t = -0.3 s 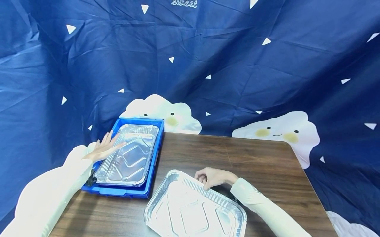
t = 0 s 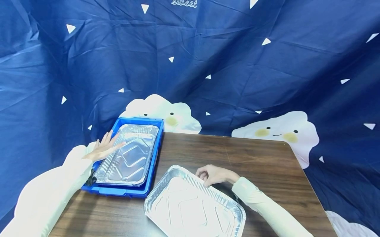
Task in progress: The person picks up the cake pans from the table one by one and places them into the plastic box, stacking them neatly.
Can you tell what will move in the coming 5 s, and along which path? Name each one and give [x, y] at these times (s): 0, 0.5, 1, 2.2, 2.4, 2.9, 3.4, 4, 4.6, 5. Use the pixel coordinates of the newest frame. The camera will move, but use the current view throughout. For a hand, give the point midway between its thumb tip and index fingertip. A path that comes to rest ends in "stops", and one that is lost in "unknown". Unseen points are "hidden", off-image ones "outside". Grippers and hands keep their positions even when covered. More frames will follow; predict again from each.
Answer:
rectangular aluminum foil cake pan: [194, 207] [192, 203] [189, 198] [162, 160] [156, 156] [147, 149] [142, 146] [137, 148] [131, 150] [128, 150]
right hand: [205, 184] [206, 178] [206, 172] [193, 143] [188, 140] [176, 135] [172, 133] [165, 135] [157, 139] [155, 140]

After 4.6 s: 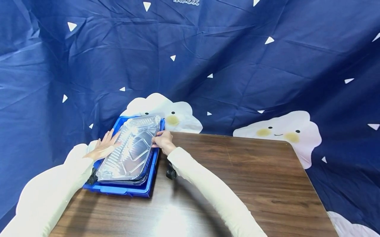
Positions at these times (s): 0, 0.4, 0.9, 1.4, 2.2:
right hand: [159, 138] [156, 139] [155, 141] [159, 138] [183, 143]

